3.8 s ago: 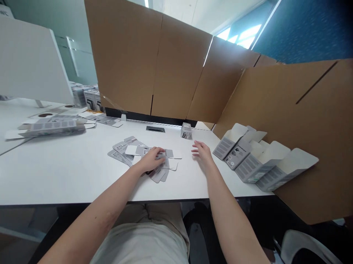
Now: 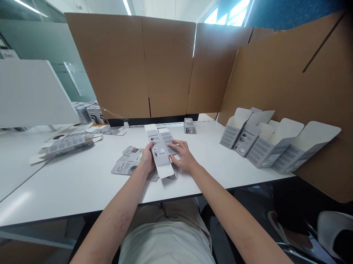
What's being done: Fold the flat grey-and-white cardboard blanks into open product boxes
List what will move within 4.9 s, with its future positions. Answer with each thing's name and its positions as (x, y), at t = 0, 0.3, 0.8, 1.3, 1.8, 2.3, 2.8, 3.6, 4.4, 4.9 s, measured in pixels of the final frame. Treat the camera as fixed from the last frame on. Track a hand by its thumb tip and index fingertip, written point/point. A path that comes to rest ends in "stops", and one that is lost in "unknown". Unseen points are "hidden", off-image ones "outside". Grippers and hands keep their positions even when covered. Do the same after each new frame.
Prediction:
grey-and-white cardboard box blank: (162, 150) (163, 147) (163, 140) (159, 146) (158, 146) (160, 148) (159, 145) (160, 145) (162, 146) (159, 144)
left hand: (155, 142)/(160, 140) (155, 141)/(159, 139) (153, 138)/(159, 136) (155, 148)/(167, 140) (157, 145)/(163, 138) (157, 143)/(165, 141) (159, 142)/(163, 140) (165, 142)/(161, 142) (155, 136)/(159, 136) (159, 140)/(161, 140)
right hand: (170, 156)/(166, 145) (170, 155)/(170, 139) (169, 151)/(172, 150) (169, 158)/(168, 156) (169, 155)/(171, 148) (173, 155)/(171, 151) (173, 152)/(174, 147) (173, 147)/(174, 151) (173, 147)/(179, 154) (169, 153)/(176, 159)

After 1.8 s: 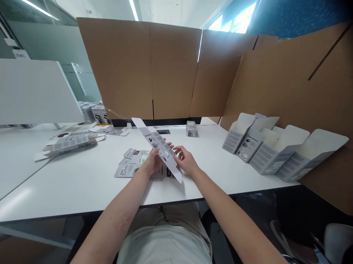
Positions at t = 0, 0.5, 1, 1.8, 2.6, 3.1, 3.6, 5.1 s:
left hand: (160, 147)/(166, 140) (160, 145)/(168, 143) (162, 144)/(166, 142) (168, 144)/(164, 144) (158, 137)/(162, 138) (162, 142)/(163, 142) (151, 139)/(159, 140) (165, 142)/(161, 142)
right hand: (171, 157)/(173, 151) (175, 157)/(173, 153) (175, 155)/(177, 150) (175, 149)/(176, 153) (175, 150)/(181, 156) (172, 155)/(178, 162) (169, 157)/(178, 162) (176, 153)/(175, 154)

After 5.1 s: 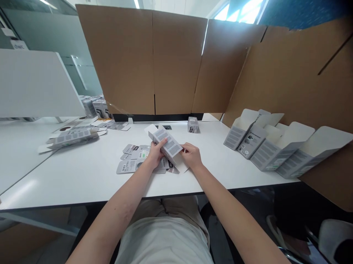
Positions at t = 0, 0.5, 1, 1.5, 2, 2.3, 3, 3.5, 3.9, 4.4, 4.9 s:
grey-and-white cardboard box blank: (167, 143) (161, 138) (161, 139) (166, 140) (166, 139) (166, 138) (167, 138) (171, 135) (168, 139) (154, 136) (160, 138)
left hand: (167, 137)/(162, 137) (153, 132)/(156, 133) (156, 134)/(159, 135) (162, 135)/(167, 137) (167, 137)/(171, 139) (167, 138)/(171, 140) (169, 139)/(174, 141) (161, 133)/(170, 135) (167, 139)/(174, 143) (157, 133)/(159, 133) (166, 138)/(166, 136)
right hand: (178, 148)/(176, 149) (177, 145)/(181, 149) (172, 150)/(176, 151) (173, 152)/(178, 156) (174, 150)/(175, 157) (174, 149)/(176, 159) (175, 149)/(176, 158) (176, 145)/(177, 158) (175, 146)/(173, 160) (184, 140)/(184, 144) (187, 142)/(188, 146)

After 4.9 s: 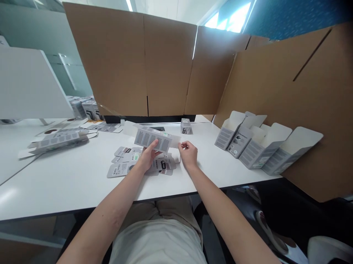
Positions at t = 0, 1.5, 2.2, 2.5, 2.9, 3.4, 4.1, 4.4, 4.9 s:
left hand: (158, 140)/(159, 138) (144, 134)/(152, 138) (160, 139)/(160, 141) stops
right hand: (179, 143)/(181, 147) (165, 153)/(169, 139) (163, 155)/(170, 140) (164, 156)/(170, 140) (164, 155)/(170, 140) (163, 156)/(170, 141) (165, 154)/(169, 138) (164, 154)/(169, 140) (164, 154)/(170, 141)

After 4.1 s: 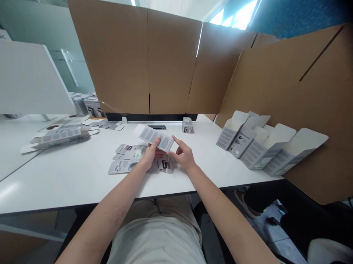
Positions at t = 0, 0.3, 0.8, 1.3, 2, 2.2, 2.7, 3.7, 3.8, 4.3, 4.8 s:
right hand: (166, 152)/(171, 136) (165, 152)/(171, 138) (165, 152)/(171, 139) (165, 153)/(171, 140) (167, 150)/(171, 139) (167, 150)/(172, 139) (167, 151)/(171, 140) (174, 144)/(171, 140) stops

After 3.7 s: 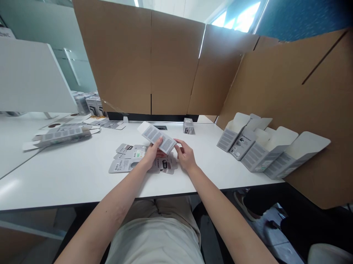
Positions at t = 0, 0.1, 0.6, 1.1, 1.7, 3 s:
grey-and-white cardboard box blank: (159, 138) (159, 137) (160, 138) (159, 138) (160, 138) (175, 142)
left hand: (163, 137)/(165, 141) (163, 137)/(165, 141) (164, 137)/(164, 141) (165, 138)/(164, 141) (166, 138)/(164, 141) (175, 160)/(170, 147)
right hand: (176, 145)/(173, 140) (175, 145)/(173, 140) (176, 144)/(173, 141) (176, 144)/(173, 142) (175, 144)/(173, 142) (168, 151)/(180, 137)

